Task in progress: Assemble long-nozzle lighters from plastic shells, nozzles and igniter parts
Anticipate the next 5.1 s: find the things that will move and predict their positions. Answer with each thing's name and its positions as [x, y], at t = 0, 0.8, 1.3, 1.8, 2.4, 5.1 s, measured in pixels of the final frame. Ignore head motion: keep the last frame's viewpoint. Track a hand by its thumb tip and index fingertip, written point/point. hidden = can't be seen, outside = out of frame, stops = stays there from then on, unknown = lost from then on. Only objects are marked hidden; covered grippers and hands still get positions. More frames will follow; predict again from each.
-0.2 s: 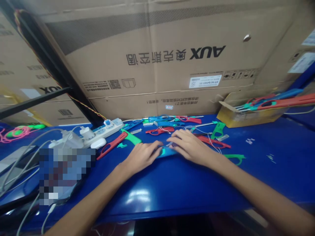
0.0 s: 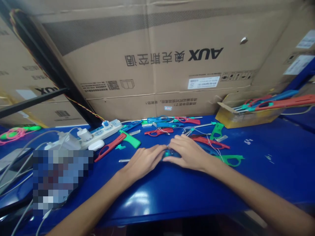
blue long-nozzle lighter: [167, 155] [172, 132] [170, 138] [162, 146] [172, 131] hidden
purple-handled screwdriver: hidden hidden hidden [180, 138] [194, 125] hidden
left hand: [163, 154]/[167, 148] [166, 163]/[178, 158] [166, 154]/[169, 145] [164, 151]/[168, 146] [168, 159]/[176, 152] [144, 136]/[147, 133]
right hand: [165, 160]/[170, 151] [181, 135]/[180, 137] [178, 139]/[183, 142] [169, 144]/[180, 142] [185, 129]/[193, 130] unknown

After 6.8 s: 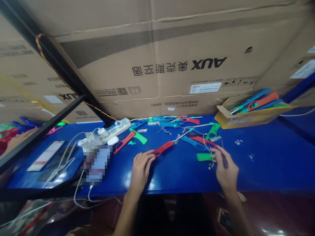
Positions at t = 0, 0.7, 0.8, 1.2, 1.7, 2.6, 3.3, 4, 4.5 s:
red plastic lighter shell: [163, 148] [180, 158] [180, 158] [180, 158] [180, 158] [180, 158] [175, 158] stops
metal nozzle with green tip and wires: [185, 134] [185, 134] [186, 135] [173, 138] [179, 152] [157, 165] [151, 160] [149, 163] [149, 163]
purple-handled screwdriver: [224, 158] [223, 161] [220, 162] [219, 162] [189, 166] [185, 166] [191, 162] [191, 162] [189, 162]
left hand: [153, 157]/[156, 157] [182, 140]/[180, 136] [180, 139]/[179, 138] [165, 136]/[167, 136] [177, 161]/[181, 165] [168, 166]/[173, 162] [160, 158]/[162, 155] [161, 158]/[164, 156] [163, 158]/[165, 157]
right hand: [217, 151]/[216, 145] [214, 155]/[210, 151] [212, 155]/[207, 153] [210, 156]/[205, 155] [179, 162]/[178, 155] [174, 165]/[174, 162] [181, 160]/[180, 156] [181, 160]/[180, 160] [179, 160]/[179, 160]

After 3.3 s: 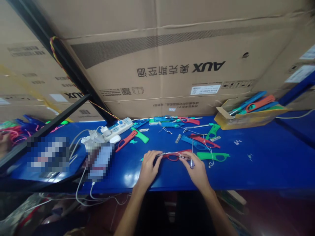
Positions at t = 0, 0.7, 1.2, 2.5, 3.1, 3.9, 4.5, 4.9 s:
metal nozzle with green tip and wires: [153, 157] [151, 160] [151, 160] [147, 162] [149, 164] [153, 163] stops
left hand: [161, 156]/[163, 154] [162, 156]/[165, 155] [164, 157]/[166, 156] [166, 158]/[167, 158] [166, 160]/[167, 157] [167, 161]/[166, 158] [166, 160]/[167, 157] [164, 159]/[166, 155]
right hand: [181, 158]/[181, 154] [181, 159]/[181, 158] [180, 159]/[180, 159] [180, 162]/[178, 161] [181, 162]/[178, 162] [183, 160]/[181, 159] stops

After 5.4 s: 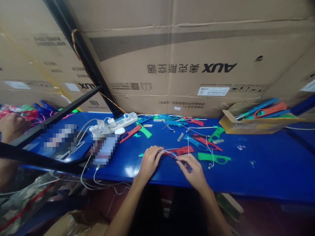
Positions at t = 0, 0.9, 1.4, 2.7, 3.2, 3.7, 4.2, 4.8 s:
red plastic lighter shell: [179, 151] [178, 151] [178, 152] [175, 155] [175, 155] [175, 155] [178, 156] [181, 158]
left hand: [163, 152]/[164, 151] [167, 154]/[169, 153] [166, 153]/[168, 153] [163, 155]/[164, 154] [164, 155]/[164, 156] [164, 155]/[165, 155] [167, 155]/[165, 155] [176, 156]/[176, 156]
right hand: [180, 162]/[178, 160] [186, 155]/[180, 154] [186, 156]/[181, 154] [182, 158]/[177, 157] [181, 157]/[178, 157] [183, 157]/[179, 156] [188, 165]/[178, 158] [184, 164]/[179, 158]

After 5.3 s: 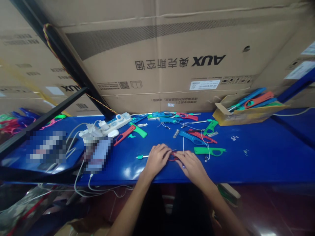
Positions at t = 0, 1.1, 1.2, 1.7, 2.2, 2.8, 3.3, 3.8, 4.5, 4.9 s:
small green plastic trigger: [131, 136] [131, 136] [131, 136] [131, 136] [131, 136] [136, 140] [171, 166] [171, 156] [172, 158] [173, 157]
purple-handled screwdriver: [184, 161] [190, 159] [196, 156] [200, 159] [202, 157] [201, 157] [197, 159] [195, 161] stops
right hand: [178, 160]/[172, 155] [181, 159]/[178, 153] [187, 155]/[185, 150] [190, 155]/[189, 153] [191, 154]/[191, 152] [190, 154]/[189, 153] [187, 156]/[186, 155] [185, 157]/[183, 156] stops

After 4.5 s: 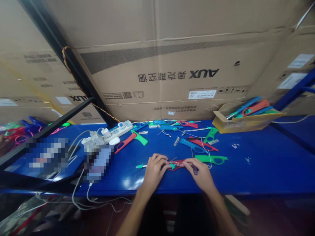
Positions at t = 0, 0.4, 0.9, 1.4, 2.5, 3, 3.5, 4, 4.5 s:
left hand: [171, 164]/[169, 166] [173, 161]/[171, 166] [173, 162]/[171, 165] [172, 161]/[171, 164] [173, 162]/[170, 163] [172, 162]/[171, 163] [172, 162]/[171, 164] [158, 165]/[159, 160] [160, 167]/[160, 160]
right hand: [185, 162]/[182, 164] [185, 162]/[183, 163] [184, 162]/[183, 163] [184, 162]/[182, 162] [184, 163]/[182, 162] [184, 163]/[182, 162] [185, 162]/[183, 162] [188, 160]/[186, 159] [188, 161]/[187, 159]

